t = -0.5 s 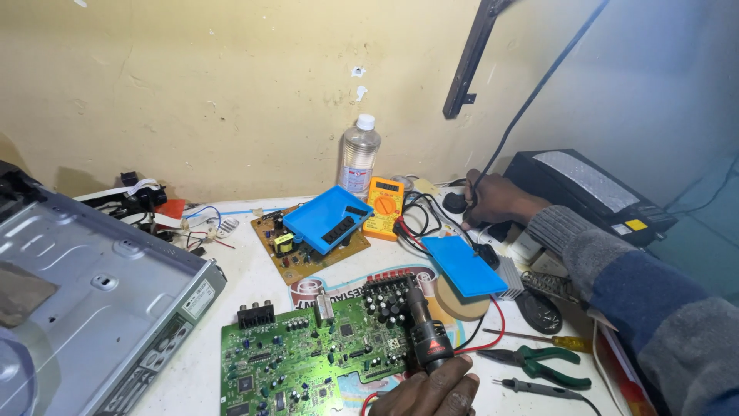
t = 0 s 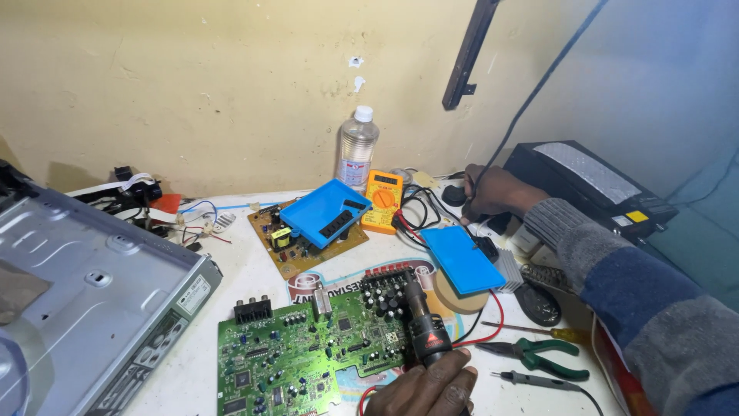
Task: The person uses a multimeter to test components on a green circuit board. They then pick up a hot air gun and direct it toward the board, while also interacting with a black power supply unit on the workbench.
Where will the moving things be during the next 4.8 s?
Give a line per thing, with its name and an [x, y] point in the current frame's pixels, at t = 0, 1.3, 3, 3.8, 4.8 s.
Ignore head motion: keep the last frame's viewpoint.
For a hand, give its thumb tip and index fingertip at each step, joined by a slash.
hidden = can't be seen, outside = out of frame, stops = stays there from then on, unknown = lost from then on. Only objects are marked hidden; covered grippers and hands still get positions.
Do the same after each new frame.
black hot air gun: [436, 357] [439, 365] [477, 380] [471, 272] [506, 245]
left hand: [473, 391]/[476, 375] [473, 407]/[479, 376] [493, 402]/[499, 335] [334, 273]/[378, 293] [380, 327]/[383, 308]
right hand: [467, 223]/[470, 194] [608, 255]/[635, 221] unknown

